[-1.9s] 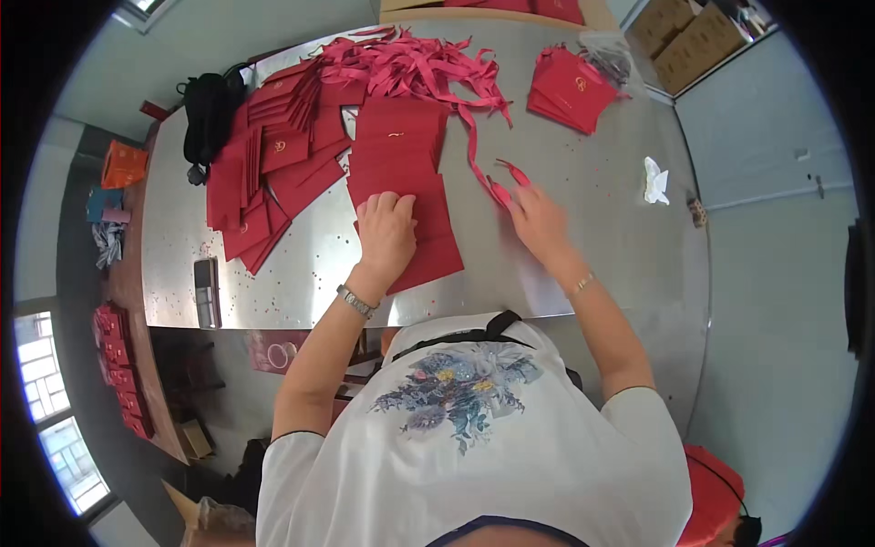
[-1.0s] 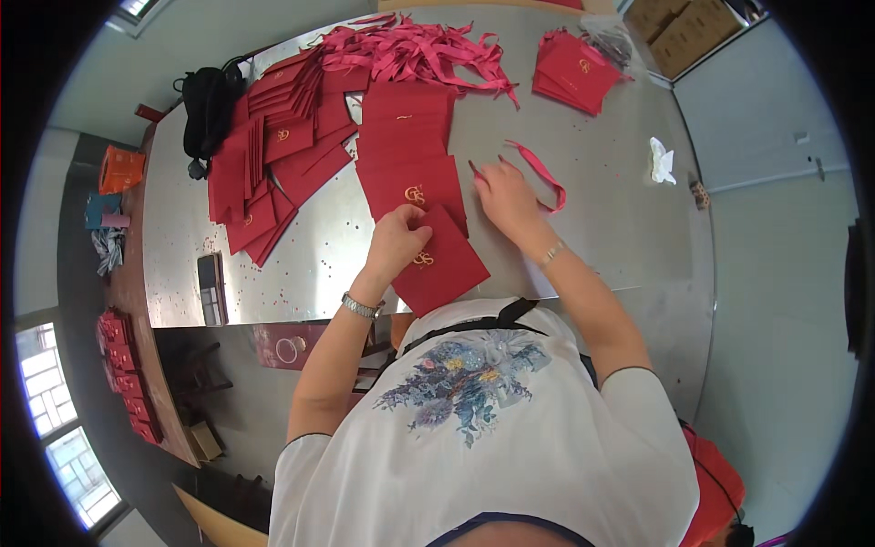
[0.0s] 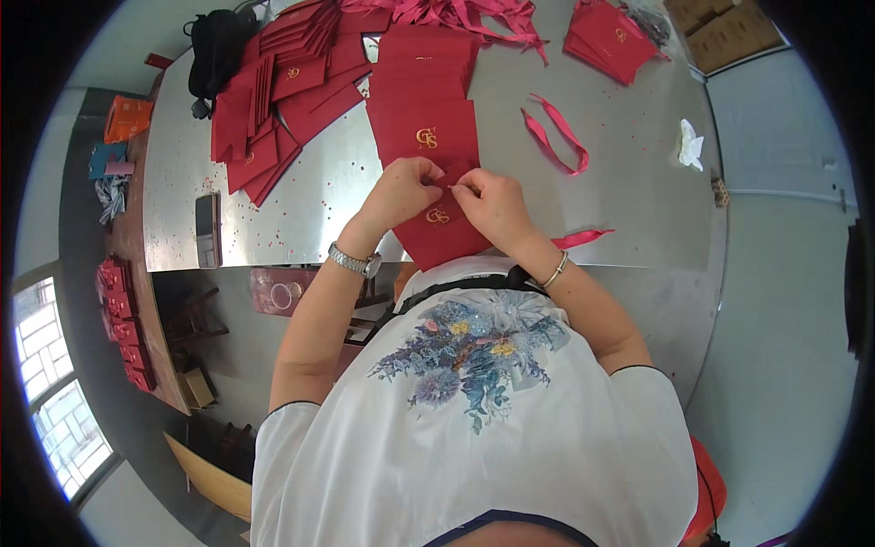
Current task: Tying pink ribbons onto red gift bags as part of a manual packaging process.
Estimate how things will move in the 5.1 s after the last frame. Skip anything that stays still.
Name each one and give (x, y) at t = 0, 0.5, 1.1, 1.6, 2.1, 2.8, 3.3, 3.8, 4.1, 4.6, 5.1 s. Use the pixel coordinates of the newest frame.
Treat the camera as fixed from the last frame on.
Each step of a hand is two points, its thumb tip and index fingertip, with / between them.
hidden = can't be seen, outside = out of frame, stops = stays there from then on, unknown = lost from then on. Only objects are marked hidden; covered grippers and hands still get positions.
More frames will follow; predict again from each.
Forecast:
pink ribbon: (571, 241) (570, 242) (570, 239) (570, 233) (469, 187) (506, 177) (434, 163) (448, 169) (448, 170) (441, 161) (452, 168)
left hand: (437, 192)/(437, 179) (442, 189)/(444, 176) (439, 183)/(448, 179) (434, 171)/(433, 176) (410, 207)/(409, 193) (397, 193)/(395, 193) (407, 209)/(412, 197) (407, 212)/(412, 203) (408, 214)/(411, 204) (409, 209)/(410, 197) (415, 204)/(424, 199)
right hand: (457, 188)/(462, 188) (459, 186)/(465, 188) (452, 195)/(459, 186) (453, 204)/(459, 184) (465, 198)/(472, 176) (595, 210)/(586, 192) (471, 205)/(461, 190) (424, 213)/(429, 212) (421, 214)/(426, 217) (424, 208)/(431, 208) (432, 211)/(435, 214)

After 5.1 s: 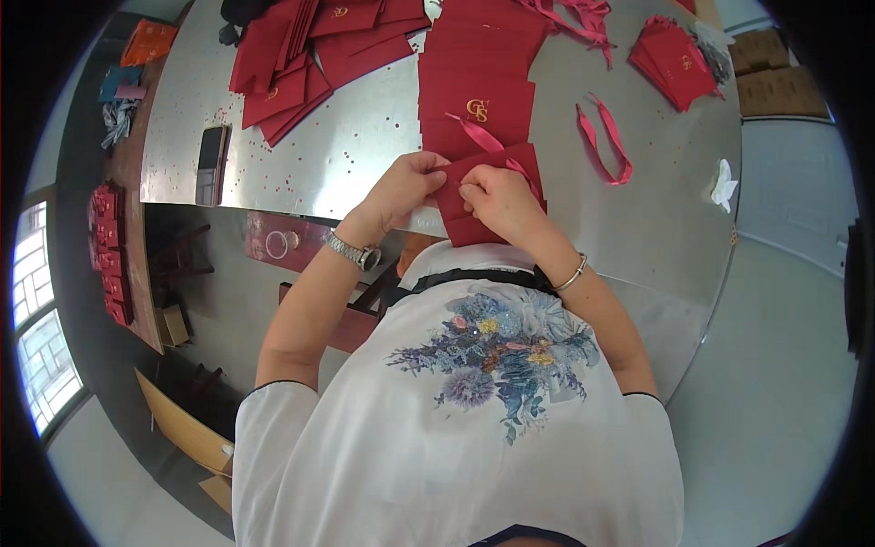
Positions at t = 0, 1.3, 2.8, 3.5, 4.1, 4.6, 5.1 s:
pink ribbon: (495, 146) (484, 138) (488, 138) (492, 143) (487, 145) (488, 142) (478, 136)
right hand: (464, 187)/(465, 190) (459, 177)/(465, 179) (457, 175)/(463, 182) (461, 182)/(466, 178) (462, 179)/(464, 177) (464, 177)/(471, 182) (459, 164)/(463, 179)

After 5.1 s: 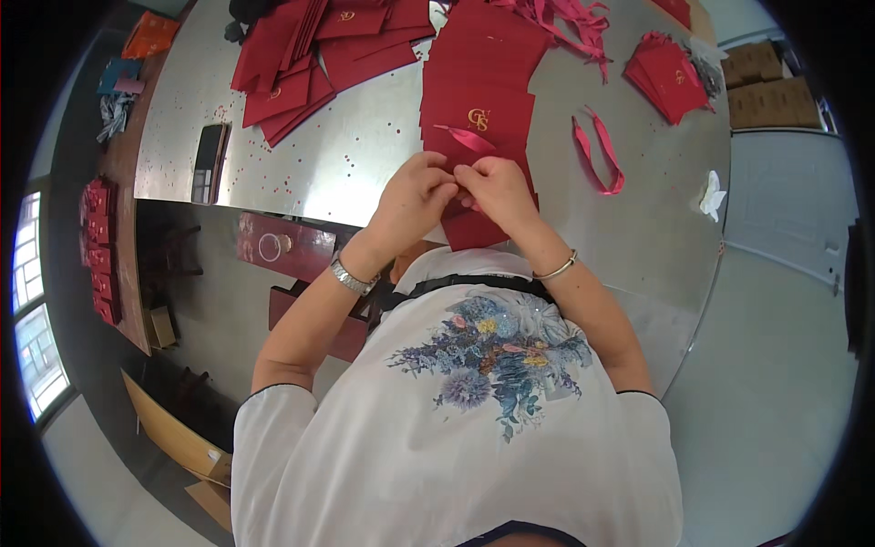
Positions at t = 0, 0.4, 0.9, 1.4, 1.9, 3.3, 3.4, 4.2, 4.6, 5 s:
red gift bag with gold logo: (483, 211) (478, 208) (478, 204) (480, 200) (484, 199) (488, 207) (488, 207) (511, 193) (510, 192) (521, 203)
pink ribbon: (477, 144) (480, 147) (475, 146) (487, 149) (495, 179) (487, 152) (487, 153) (509, 143) (513, 177) (519, 179)
left hand: (446, 187)/(449, 179) (447, 177)/(454, 171) (440, 172)/(441, 173) (422, 139)/(421, 138) (409, 109)/(408, 109) (449, 154)/(454, 153) (448, 154)/(453, 153) (455, 149)/(457, 141) (459, 146)/(461, 139) (493, 159)/(498, 148)
right hand: (458, 171)/(461, 186) (461, 171)/(462, 188) (458, 173)/(463, 186) (468, 186)/(475, 184) (513, 224)/(528, 178) (485, 195)/(497, 195) (486, 195)/(498, 196) (492, 200)/(497, 196) (545, 151)/(552, 146) (516, 144)/(532, 146)

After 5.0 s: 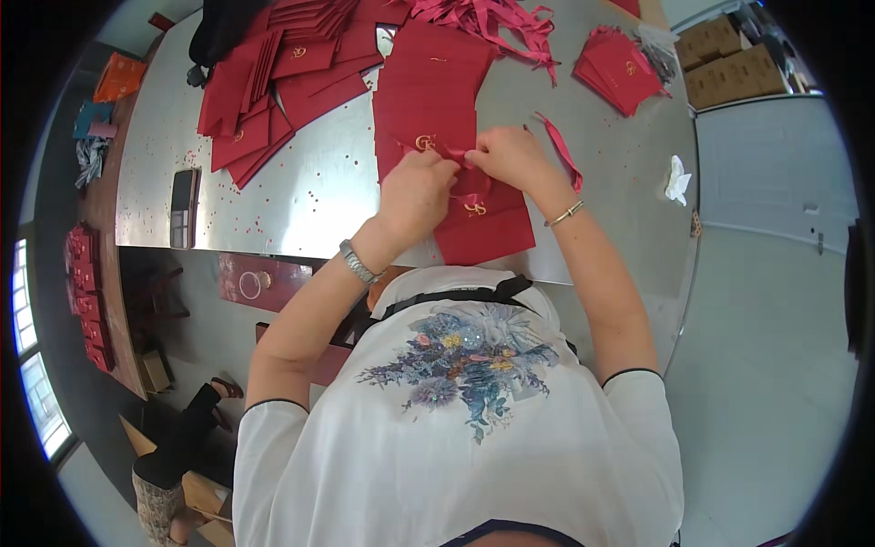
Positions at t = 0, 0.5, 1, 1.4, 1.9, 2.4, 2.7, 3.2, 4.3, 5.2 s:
red gift bag with gold logo: (481, 217) (485, 218) (486, 220) (486, 224) (484, 225) (489, 227) (498, 230) (497, 232) (524, 211) (451, 224)
pink ribbon: (476, 194) (486, 190) (480, 193) (474, 194) (473, 192) (485, 199) (497, 205) (520, 182) (509, 173) (490, 161)
pink ribbon: (573, 172) (573, 172) (573, 172) (573, 172) (573, 172) (573, 172) (573, 172) (573, 172) (573, 172) (545, 130)
left hand: (447, 179)/(452, 168) (467, 180)/(474, 176) (463, 184)/(472, 179) (443, 178)/(453, 175) (438, 163)/(442, 162) (468, 192)/(473, 184) (480, 196)/(479, 192) (482, 203)/(477, 194) (460, 177)/(456, 152) (458, 196)/(465, 178)
right hand: (470, 160)/(487, 160) (489, 138)/(499, 148) (483, 166)/(482, 165) (476, 194)/(478, 189) (480, 201)/(485, 195) (502, 174)/(503, 166) (515, 167)/(523, 181) (534, 156)/(534, 166) (556, 224)/(560, 217) (538, 142)/(539, 143)

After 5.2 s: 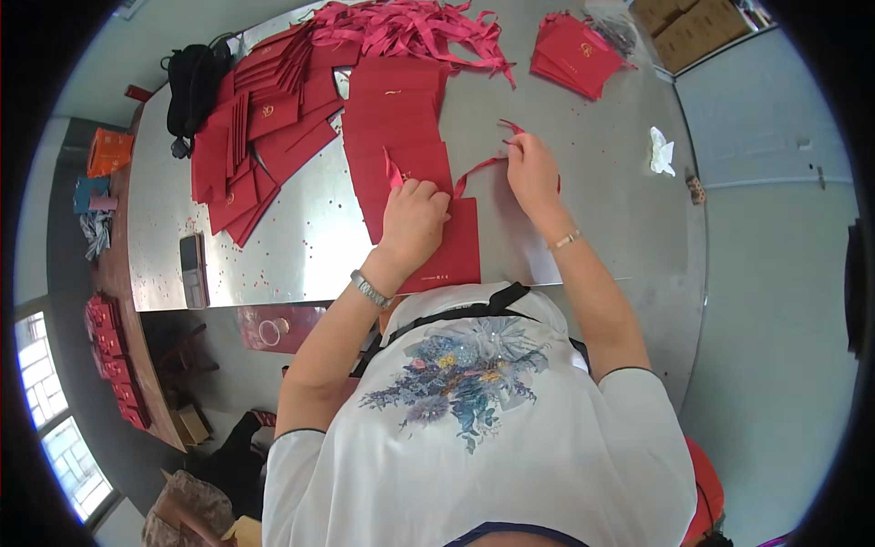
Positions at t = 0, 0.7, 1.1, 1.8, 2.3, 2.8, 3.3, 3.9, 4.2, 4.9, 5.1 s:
red gift bag with gold logo: (440, 246) (432, 252) (429, 255) (422, 256) (423, 258) (421, 260) (421, 258) stops
pink ribbon: (465, 178) (459, 183) (456, 179) (441, 174) (438, 177) stops
pink ribbon: (517, 134) (514, 183) (510, 191) (502, 197) (498, 196) (498, 203) (494, 197) (493, 199) (491, 195) (421, 224) (423, 221)
left hand: (441, 218)/(444, 200) (433, 220)/(434, 207) (431, 223)/(430, 209) (418, 224)/(418, 211) (418, 227)/(418, 214) (416, 230)/(417, 215) (413, 229)/(413, 213) (414, 229)/(413, 212) (416, 226)/(417, 212) (363, 195)/(367, 195) (354, 203)/(349, 190)
right hand: (509, 149)/(511, 149) (454, 219)/(458, 215) (447, 220)/(452, 220) (438, 224)/(443, 223) (434, 224)/(439, 223) (430, 227)/(437, 223) (431, 224)/(434, 225) (426, 224)/(434, 221) (426, 217)/(434, 216) (427, 229)/(426, 208) (430, 229)/(430, 205)

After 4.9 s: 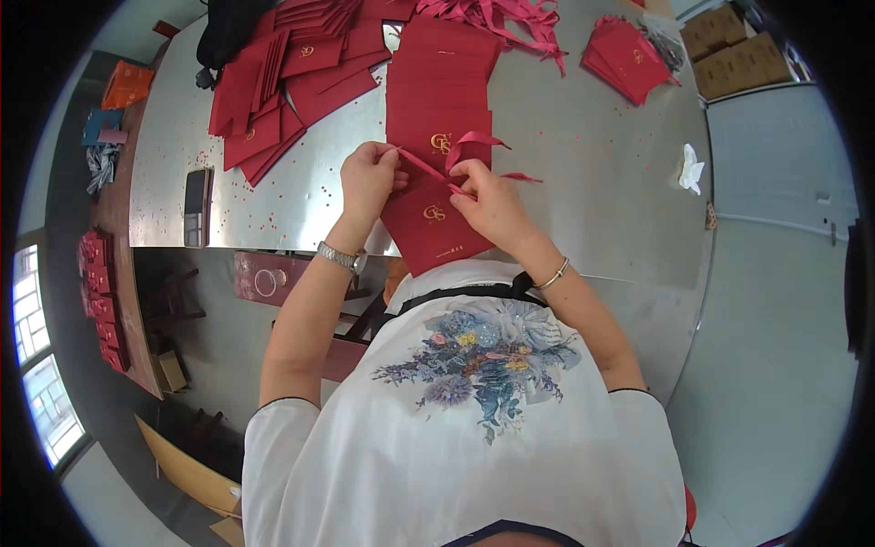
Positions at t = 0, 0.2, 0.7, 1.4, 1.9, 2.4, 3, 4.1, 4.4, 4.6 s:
red gift bag with gold logo: (437, 222) (441, 219) (434, 220) (435, 223) (433, 226) (432, 224) (457, 217) stops
pink ribbon: (466, 139) (473, 141) (457, 138) (452, 139) (450, 140) (456, 140) (481, 127) stops
pink ribbon: (455, 187) (458, 185) (482, 198) (464, 201) (441, 184) (446, 180) (471, 170) stops
left hand: (394, 150)/(398, 151) (384, 156)/(381, 143) (391, 201)/(388, 195) (386, 215)/(390, 204) (387, 217)/(390, 210) (392, 212)/(396, 203) (423, 192)/(429, 187) (423, 194)/(423, 181) (421, 194)/(424, 184) (422, 197)/(430, 190)
right hand: (457, 196)/(459, 174) (459, 195)/(463, 172) (540, 232)/(534, 208) (506, 264)/(501, 254) (413, 219)/(415, 217) (410, 214)/(422, 216) (439, 197)/(444, 201) stops

